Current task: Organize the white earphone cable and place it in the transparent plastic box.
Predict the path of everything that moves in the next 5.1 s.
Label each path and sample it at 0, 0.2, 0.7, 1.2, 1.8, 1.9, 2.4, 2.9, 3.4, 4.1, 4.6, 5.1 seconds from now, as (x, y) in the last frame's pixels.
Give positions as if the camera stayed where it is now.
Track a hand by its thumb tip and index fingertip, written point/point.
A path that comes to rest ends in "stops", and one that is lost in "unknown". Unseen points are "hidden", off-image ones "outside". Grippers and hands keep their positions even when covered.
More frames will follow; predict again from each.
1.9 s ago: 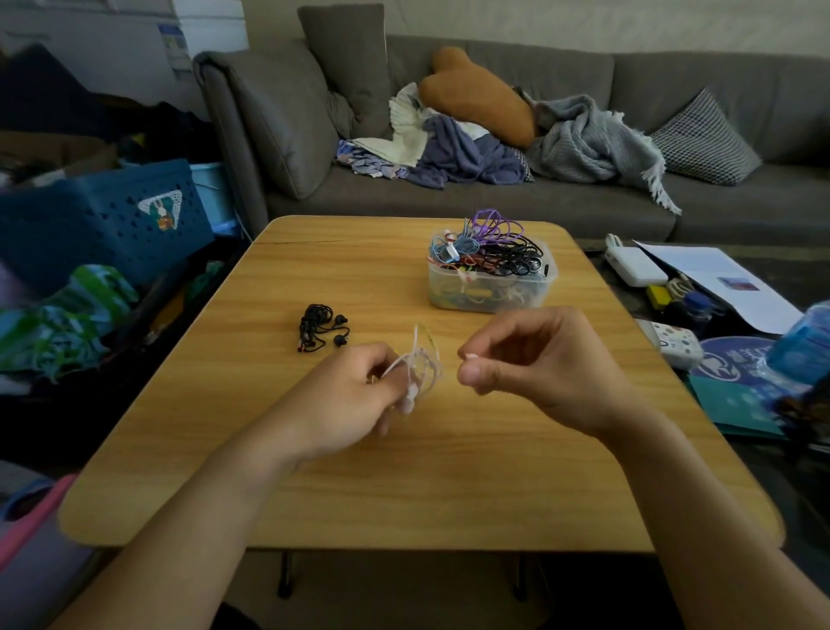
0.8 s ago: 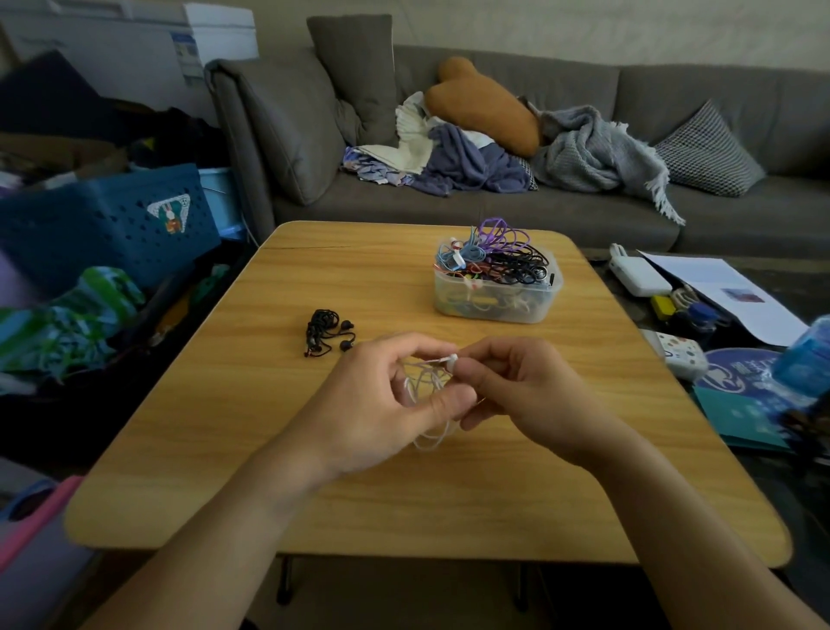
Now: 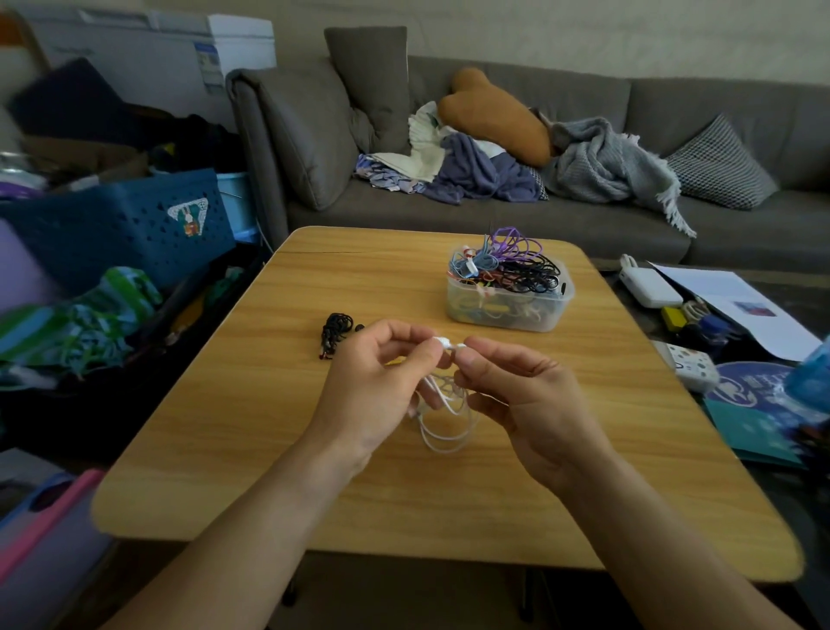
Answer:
white earphones: (444, 405) (444, 402) (445, 397) (447, 404) (446, 412) (448, 412) (435, 405) (482, 344) (539, 145) (535, 118) (495, 248) (498, 260)
white ear tip: (459, 347) (458, 342) (454, 340) (456, 340) (460, 353) (458, 357) (418, 365) hidden hidden hidden hidden hidden
left hand: (439, 344)/(435, 338) (443, 347)/(448, 334) (443, 350)/(444, 342) (449, 351)/(447, 347) (449, 357)/(448, 348) (450, 359)/(449, 353) (411, 358)/(415, 355) (376, 315)/(386, 326) (416, 351)/(413, 329) (415, 364)/(403, 332) (411, 353)/(401, 326) (411, 358)/(396, 325)
right hand: (463, 360)/(460, 347) (463, 357)/(460, 344) (458, 355)/(451, 345) (463, 356)/(457, 351) (470, 358)/(463, 356) (468, 363)/(457, 358) (417, 457)/(417, 338) (466, 345)/(460, 345) (532, 164)/(525, 170) (556, 123)/(551, 134) (517, 261)/(512, 256) (479, 218)/(488, 201)

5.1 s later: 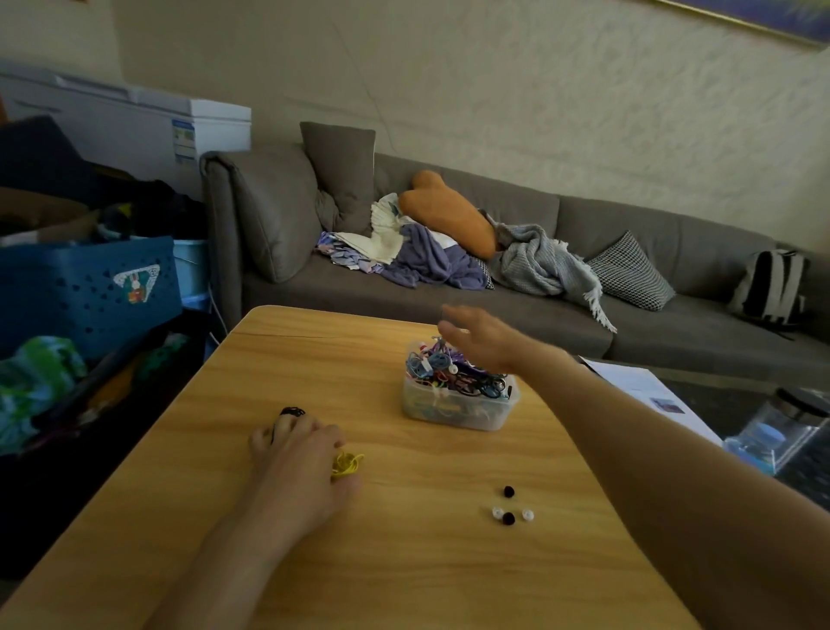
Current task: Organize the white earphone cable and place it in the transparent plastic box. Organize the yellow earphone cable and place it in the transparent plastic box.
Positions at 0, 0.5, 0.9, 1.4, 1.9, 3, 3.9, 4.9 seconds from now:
white earphones: (453, 362) (446, 356) (437, 316) (461, 362) stops
yellow earphones: (346, 464) (346, 464) (346, 464) (377, 437) (393, 485) (397, 552) (406, 549) (408, 533)
white ear tip: (497, 513) (497, 513) (497, 513) (497, 513) (497, 513) hidden hidden (436, 477)
left hand: (367, 463)/(354, 425) (349, 485)/(311, 419) (341, 488)/(335, 435) (359, 428)/(369, 429) (389, 484)/(398, 467) (413, 488)/(418, 467) (423, 488)/(427, 482) (428, 482)/(430, 468)
right hand: (437, 325)/(445, 306) (437, 372)/(422, 370) (421, 341)/(421, 346) (401, 413)/(404, 399) (390, 491)/(381, 470) (417, 480)/(422, 491) (489, 508)/(488, 499) (438, 485)/(439, 480)

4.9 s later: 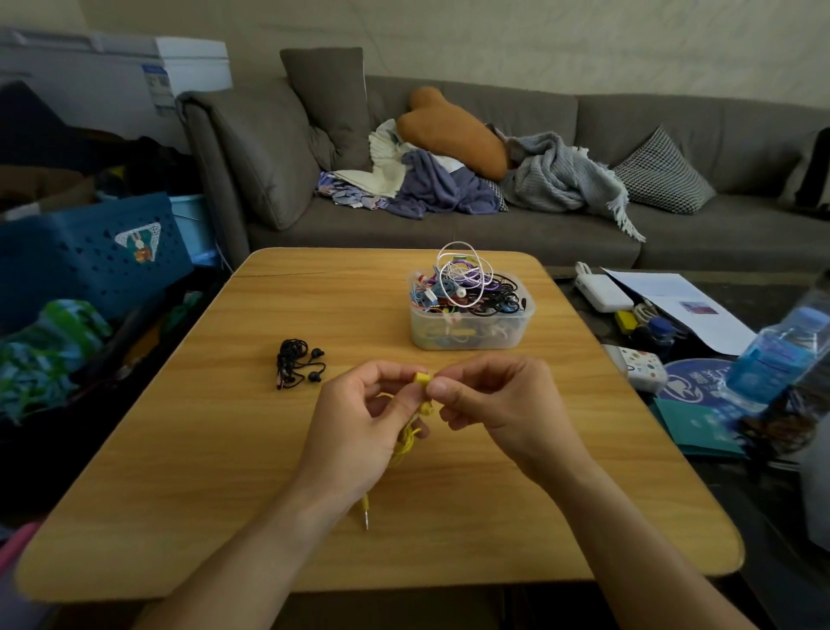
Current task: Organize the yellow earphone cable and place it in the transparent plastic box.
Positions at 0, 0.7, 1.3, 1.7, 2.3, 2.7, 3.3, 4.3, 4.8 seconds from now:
yellow earphones: (406, 435) (400, 439) (394, 443) (387, 451) (381, 459) (401, 428) (379, 448) (380, 452) (372, 459)
white ear tip: (432, 382) (432, 383) (424, 389) (424, 388) (410, 401) (411, 397) (402, 390) (403, 394) (398, 403)
left hand: (424, 388)/(426, 375) (416, 386)/(423, 375) (415, 382)/(423, 374) (414, 384)/(425, 375) (405, 398)/(416, 391) (404, 389)/(413, 390) (393, 382)/(403, 377) (392, 387)/(401, 388) (394, 403)/(403, 403)
right hand: (432, 388)/(437, 386) (437, 393)/(427, 393) (438, 398)/(421, 382) (435, 398)/(422, 387) (420, 405)/(412, 392) (419, 397)/(409, 393) (416, 396)/(403, 383) (412, 397)/(402, 392) (403, 406)/(399, 396)

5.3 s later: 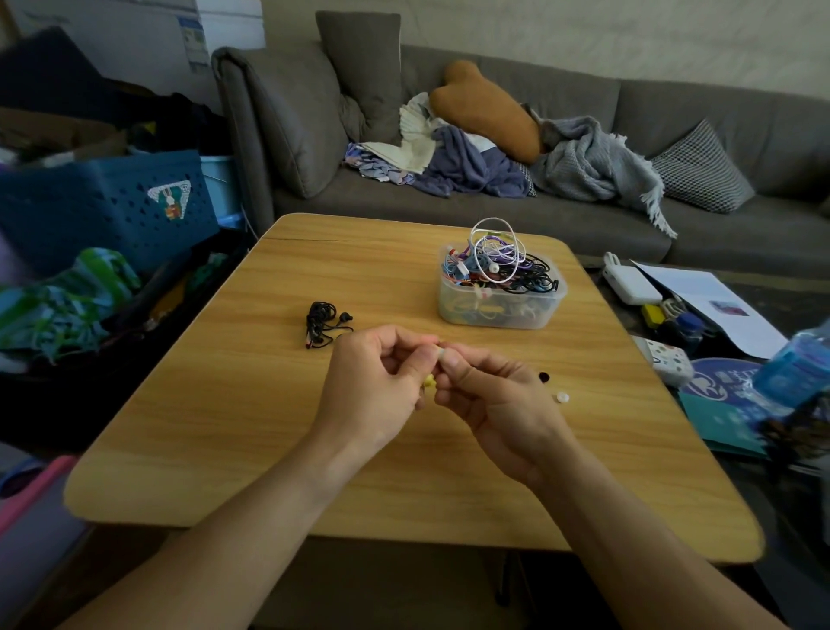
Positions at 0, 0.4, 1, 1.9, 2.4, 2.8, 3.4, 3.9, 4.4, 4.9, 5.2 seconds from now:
yellow earphones: (427, 386) (404, 414) (407, 424) (423, 415) (452, 416) (458, 398) (461, 405) (460, 398) (455, 400) (453, 406) (451, 405)
white ear tip: (441, 352) (441, 352) (446, 357) (441, 356) (453, 355) (457, 347) (452, 346) (442, 343) (448, 353) (446, 362) (443, 365)
white ear tip: (562, 396) (562, 396) (562, 396) (562, 396) (520, 376) (483, 358) (476, 350) (467, 343) (476, 365) (471, 370) (469, 370)
left hand: (432, 348)/(440, 344) (445, 362)/(455, 353) (450, 363)/(457, 353) (441, 356)/(443, 351) (460, 374)/(456, 349) (467, 372)/(459, 338) (467, 367)/(469, 321) (464, 357)/(469, 324) (458, 367)/(473, 332) (453, 368)/(470, 356) (447, 366)/(466, 356)
right hand: (444, 367)/(430, 359) (450, 361)/(439, 360) (453, 351)/(445, 362) (543, 346)/(528, 333) (556, 378)/(556, 377) (484, 376)/(488, 363) (475, 372)/(486, 358) (475, 362)/(473, 352) (482, 374)/(472, 365) (479, 383)/(469, 373) (475, 382)/(464, 375)

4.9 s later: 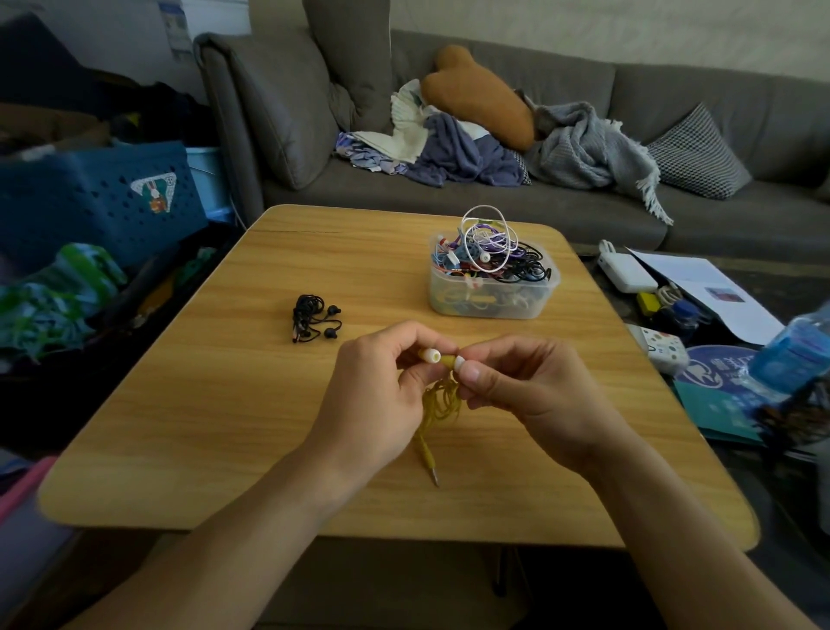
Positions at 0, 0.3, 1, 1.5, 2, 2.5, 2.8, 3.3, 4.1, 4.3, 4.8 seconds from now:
yellow earphones: (441, 400) (438, 399) (437, 390) (437, 394) (436, 408) (443, 411) (439, 404) (438, 414) (440, 414) (442, 419) (442, 422)
white ear tip: (433, 355) (430, 358) (433, 355) (415, 354) (426, 370) (437, 374) (432, 353) (425, 357) (436, 371) (439, 374) (429, 378)
white ear tip: (458, 362) (456, 363) (461, 359) (440, 351) (445, 371) (451, 370) (456, 354) (452, 360) (460, 372) (465, 378) (457, 380)
left hand: (441, 360)/(457, 348) (434, 358)/(454, 348) (414, 353)/(455, 342) (430, 361)/(442, 343) (434, 382)/(455, 362) (443, 378)/(459, 355) (445, 366)/(451, 349) (442, 371)/(445, 360) (419, 372)/(453, 368) (416, 377)/(457, 372) (437, 383)/(449, 377)
right hand: (466, 376)/(456, 365) (462, 375)/(451, 368) (467, 369)/(452, 364) (446, 360)/(441, 351) (446, 388)/(446, 376) (455, 386)/(452, 369) (457, 368)/(457, 355) (452, 368)/(452, 359) (462, 394)/(458, 382) (465, 399)/(464, 384) (454, 400)/(452, 388)

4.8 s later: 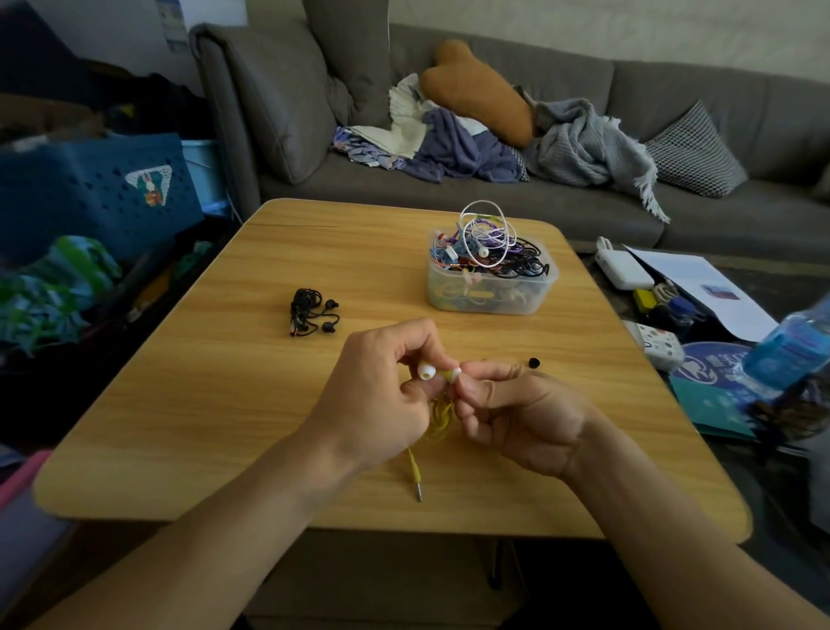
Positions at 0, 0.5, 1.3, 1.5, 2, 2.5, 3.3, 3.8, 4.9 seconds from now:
yellow earphones: (440, 416) (441, 394) (453, 403) (442, 399) (416, 408) (422, 404) (425, 405) (423, 382) (425, 361)
white ear tip: (427, 372) (430, 364) (418, 348) (410, 347) (391, 348) (406, 357) (406, 353) (389, 348) (375, 346)
white ear tip: (455, 373) (460, 365) (449, 345) (441, 341) (420, 336) (428, 360) (437, 351) hidden (436, 324)
left hand: (435, 377)/(447, 371) (417, 370)/(448, 361) (444, 352)/(453, 341) (439, 348)/(446, 341) (417, 351)/(427, 337) (421, 362)/(436, 335) (426, 365)/(423, 343) (408, 357)/(418, 339) (419, 338)/(419, 318)
right hand: (452, 393)/(450, 382) (455, 379)/(443, 373) (457, 364)/(457, 348) (448, 359)/(448, 344) (432, 361)/(424, 348) (432, 359)/(434, 332) (448, 357)/(432, 342) (421, 392)/(425, 335) (437, 336)/(443, 321)

